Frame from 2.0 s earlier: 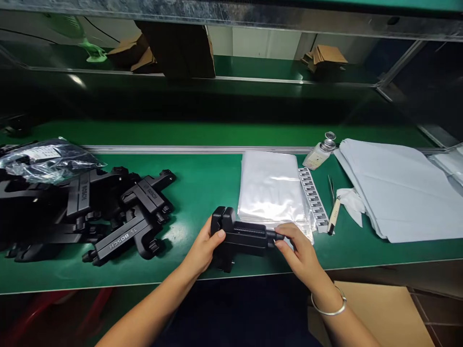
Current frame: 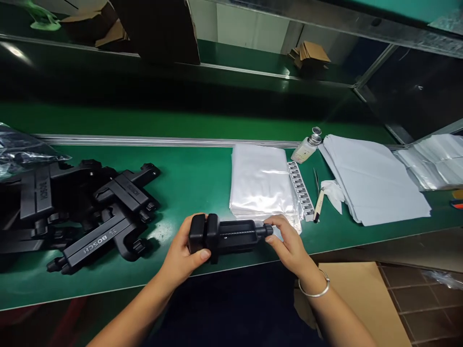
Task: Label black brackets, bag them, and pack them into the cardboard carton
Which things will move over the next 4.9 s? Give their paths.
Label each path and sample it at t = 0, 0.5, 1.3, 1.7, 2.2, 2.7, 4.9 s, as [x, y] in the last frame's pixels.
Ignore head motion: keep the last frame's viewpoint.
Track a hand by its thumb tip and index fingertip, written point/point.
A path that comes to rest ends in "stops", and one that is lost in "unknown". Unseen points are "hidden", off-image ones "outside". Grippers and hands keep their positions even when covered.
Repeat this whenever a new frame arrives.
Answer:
black plastic bracket: [228, 236] [226, 236] [223, 228] [224, 221] [233, 218] [239, 214] [246, 229]
left hand: [210, 247]/[207, 219] [217, 254]/[209, 224] [210, 227]/[209, 210] [202, 208]/[213, 204] [202, 204]/[215, 203] [203, 207]/[216, 201] [222, 227]/[225, 198]
right hand: [268, 234]/[262, 224] [268, 227]/[261, 227] [264, 222]/[258, 216] [255, 220]/[254, 227] [255, 220]/[252, 218] [259, 212]/[256, 211] [262, 219]/[249, 206]

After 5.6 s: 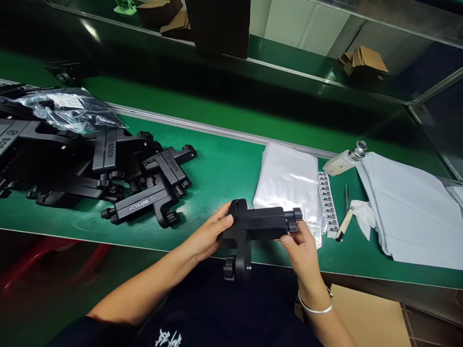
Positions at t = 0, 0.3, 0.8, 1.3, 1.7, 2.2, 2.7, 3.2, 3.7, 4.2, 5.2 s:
black plastic bracket: [257, 226] [257, 227] [237, 232] [214, 201] [221, 199] [220, 200] [220, 200] [220, 200] [237, 221] stops
small black and white label: hidden hidden hidden hidden hidden hidden [348, 238] [352, 237] [236, 218] stops
left hand: [236, 216]/[242, 203] [236, 214]/[243, 218] [241, 211]/[249, 225] [218, 189]/[214, 178] [258, 217]/[257, 204] [340, 248]/[343, 228] [347, 237]/[342, 235] [273, 212]/[278, 202] [226, 215]/[235, 206] [225, 214]/[234, 205] [225, 229]/[233, 221]
right hand: [282, 235]/[280, 218] [282, 231]/[281, 221] [249, 249]/[260, 230] [331, 212]/[338, 213] [338, 216]/[338, 217] [347, 222]/[343, 225] [356, 242]/[351, 241] [363, 242]/[358, 243] [243, 214]/[244, 219] stops

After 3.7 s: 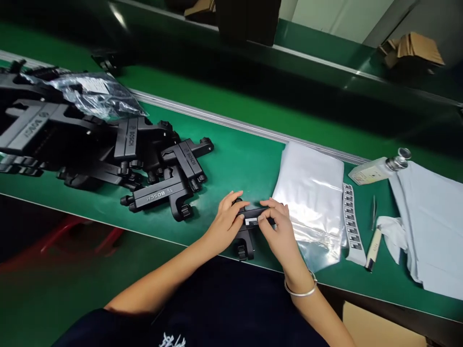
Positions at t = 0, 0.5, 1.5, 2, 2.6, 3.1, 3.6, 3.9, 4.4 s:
black plastic bracket: [250, 222] [251, 222] [250, 219] [254, 220] [256, 220] [249, 222] [276, 233] [332, 252] [339, 265]
small black and white label: [252, 221] [252, 223] [250, 222] [252, 221] [253, 223] [253, 225] [281, 245] [348, 275] [358, 290]
clear plastic bag: hidden hidden hidden hidden hidden hidden hidden [321, 192] [321, 202]
left hand: [241, 215]/[250, 206] [239, 214]/[249, 205] [240, 231]/[248, 224] [243, 231]/[251, 227] [252, 232]/[259, 223] [216, 221]/[228, 210] [282, 225]/[280, 192] [315, 227]/[317, 221] [302, 205]/[298, 210]
right hand: [259, 217]/[260, 223] [260, 218]/[260, 224] [260, 219]/[260, 225] [277, 212]/[273, 215] [274, 212]/[270, 214] [266, 224]/[265, 203] [293, 273]/[304, 227] [368, 302]/[344, 265] [377, 318]/[354, 277]

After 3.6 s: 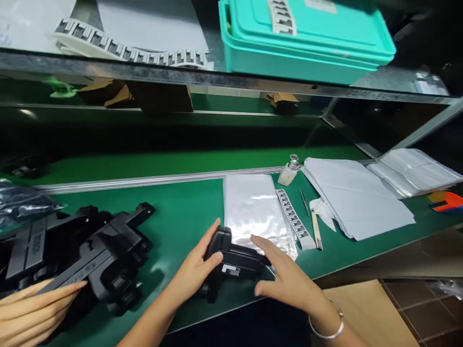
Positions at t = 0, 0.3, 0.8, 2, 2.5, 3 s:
black plastic bracket: [235, 260] [289, 250] [301, 259] [267, 262] [250, 252] [259, 268]
small black and white label: [231, 270] [295, 262] [309, 271] [276, 267] [247, 258] hidden
clear plastic bag: hidden [255, 205] [259, 213] [251, 231] [258, 262] [265, 272]
left hand: [224, 251]/[220, 222] [261, 236]/[263, 230] [248, 222]/[248, 228] [247, 259]/[243, 267] [306, 326]/[296, 328] [244, 279]/[268, 249]
right hand: [246, 290]/[246, 242] [310, 276]/[294, 256] [323, 285]/[305, 262] [282, 272]/[272, 274] [259, 268]/[273, 229] [256, 271]/[260, 254]

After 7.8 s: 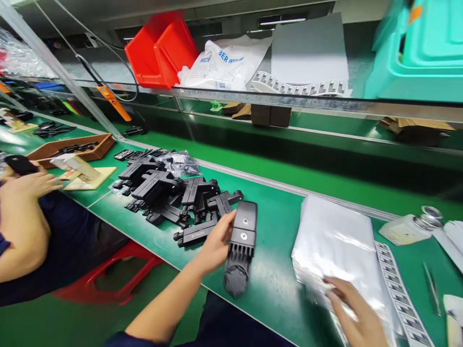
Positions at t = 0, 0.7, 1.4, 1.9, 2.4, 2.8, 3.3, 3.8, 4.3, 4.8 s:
black plastic bracket: [241, 243] [320, 298] [301, 293] [300, 295] [311, 300] [314, 304] [304, 296] [288, 283] stops
left hand: [242, 240]/[239, 210] [307, 278]/[308, 262] [286, 266]/[286, 259] [283, 279]/[283, 260] [280, 302]/[290, 265] [276, 307]/[290, 265] [292, 310]/[295, 266] [264, 260]/[271, 250] [269, 283]/[274, 255] [270, 276]/[270, 250]
right hand: [326, 296]/[322, 282] [334, 324]/[332, 295] [343, 319]/[336, 306] [346, 318]/[335, 308] [331, 327]/[327, 295] [334, 330]/[335, 297] [317, 323]/[315, 289] [333, 313]/[326, 294] [332, 309]/[324, 297] [330, 305]/[321, 294]

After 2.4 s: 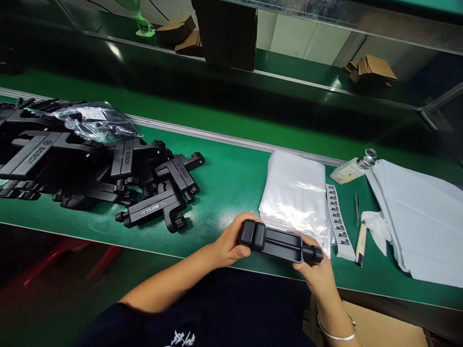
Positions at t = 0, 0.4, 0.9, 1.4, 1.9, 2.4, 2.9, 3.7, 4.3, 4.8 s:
black plastic bracket: [276, 244] [279, 247] [271, 242] [256, 236] [257, 237] [258, 235] [259, 230] [266, 228] [262, 224] [250, 219]
left hand: [247, 256]/[258, 220] [244, 261]/[258, 220] [258, 262]/[263, 220] [230, 222]/[239, 209] [235, 243]/[242, 215] [237, 236]/[238, 210] [241, 202]/[243, 204] [250, 205]/[252, 204] [242, 210]/[245, 202] [226, 193]/[241, 202]
right hand: [292, 259]/[290, 235] [294, 259]/[297, 236] [281, 259]/[281, 233] [294, 248]/[289, 236] [294, 246]/[287, 237] [292, 243]/[285, 236] [294, 239]/[290, 222] [293, 230]/[290, 242] [287, 228]/[280, 229] [279, 237]/[272, 222]

